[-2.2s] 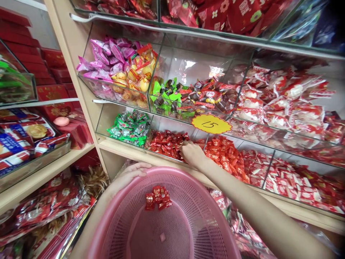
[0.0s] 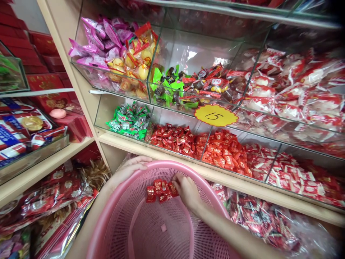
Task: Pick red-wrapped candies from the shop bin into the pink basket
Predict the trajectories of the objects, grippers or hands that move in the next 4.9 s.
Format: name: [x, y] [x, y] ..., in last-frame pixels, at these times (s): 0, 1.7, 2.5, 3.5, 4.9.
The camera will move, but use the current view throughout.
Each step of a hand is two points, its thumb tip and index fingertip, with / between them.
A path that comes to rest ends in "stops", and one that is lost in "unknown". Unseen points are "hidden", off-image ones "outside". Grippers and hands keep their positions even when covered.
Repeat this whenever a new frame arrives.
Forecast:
red-wrapped candy: hidden [181, 136] [177, 190] [182, 186] hidden
right hand: [176, 183]/[174, 185] [183, 139]/[181, 138] [177, 185]/[179, 188] [184, 195]/[177, 178] [181, 194]/[172, 177]

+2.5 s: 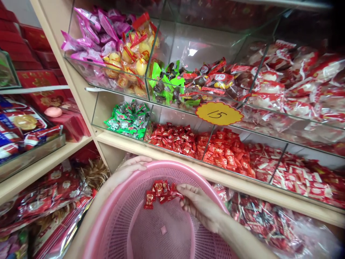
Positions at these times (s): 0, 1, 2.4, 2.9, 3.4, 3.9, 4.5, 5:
red-wrapped candy: [177, 193] [184, 188] hidden [182, 202] stops
red-wrapped candy: hidden hidden hidden hidden [173, 139] [176, 149] [177, 181] [172, 185]
right hand: [177, 187]/[179, 190] [184, 197]/[177, 179] [182, 195]/[172, 178] [174, 156]/[171, 155] [173, 142]/[173, 143] [182, 153]/[182, 159] [185, 187]/[184, 192] [178, 184]/[178, 188]

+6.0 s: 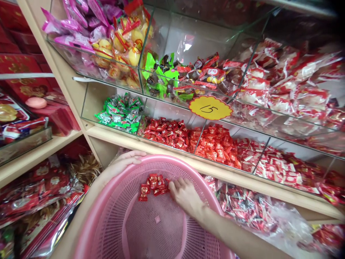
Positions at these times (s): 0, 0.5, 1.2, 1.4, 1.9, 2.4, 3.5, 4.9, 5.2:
pink plastic basket: [156, 214] [156, 211] [156, 206] [155, 206] [156, 214] [157, 215] [156, 206] [156, 212] [156, 213]
red-wrapped candy: hidden hidden [157, 133] [161, 129] [167, 162] [168, 180] [164, 181] stops
red-wrapped candy: hidden hidden hidden hidden hidden hidden [167, 125] [166, 176] [165, 179]
right hand: [174, 189]/[172, 190] [173, 177]/[179, 178] [156, 133]/[157, 133] [162, 126]/[162, 131] [172, 155]/[173, 161] [173, 185]/[174, 192] [165, 123]/[167, 124] [178, 185]/[172, 183] [173, 189]/[172, 189]

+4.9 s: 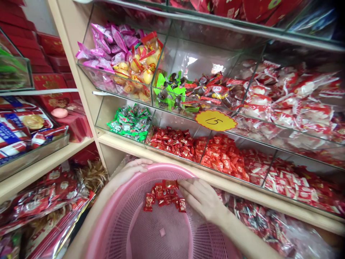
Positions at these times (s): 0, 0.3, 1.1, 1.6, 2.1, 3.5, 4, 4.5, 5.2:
pink plastic basket: [162, 222] [163, 223] [162, 220] [161, 219] [161, 224] [163, 217] [163, 212] [163, 214] [164, 224]
red-wrapped candy: [172, 184] [171, 187] [164, 185] stops
red-wrapped candy: hidden hidden hidden hidden hidden hidden [167, 137] [170, 138] [161, 188]
right hand: [185, 194]/[179, 192] [180, 199]/[178, 199] [165, 189]/[167, 191] [186, 141]/[184, 133] [179, 149]/[177, 134] [165, 143]/[165, 142] [167, 139]/[166, 137] [170, 134]/[168, 135] [163, 185]/[163, 188]

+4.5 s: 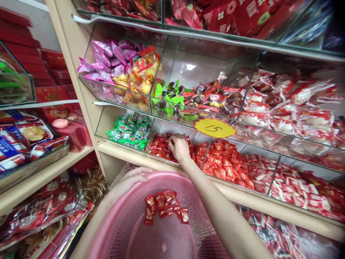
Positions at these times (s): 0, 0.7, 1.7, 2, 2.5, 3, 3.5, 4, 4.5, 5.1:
pink plastic basket: [164, 228] [165, 240] [165, 231] [165, 226] [165, 224] [164, 229] [164, 237] [164, 237] [162, 234] [163, 229]
red-wrapped candy: [170, 145] [162, 199] [149, 201] stops
red-wrapped candy: hidden hidden hidden hidden hidden [172, 145] [186, 201] [184, 204] [184, 209] [184, 211]
right hand: [170, 141]/[169, 142] [164, 196]/[164, 198] [151, 201]/[157, 201] [170, 146]/[173, 145] [164, 149]/[173, 143] [170, 144]/[175, 142] [188, 206]/[193, 210] [186, 207]/[191, 211] [181, 213]/[188, 214] [179, 149]/[174, 147]

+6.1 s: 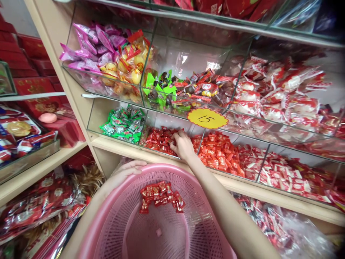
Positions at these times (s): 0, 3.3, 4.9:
red-wrapped candy: [174, 140] [174, 190] [174, 193]
right hand: [172, 143]/[172, 139] [181, 186]/[180, 192] [183, 149]/[180, 150]

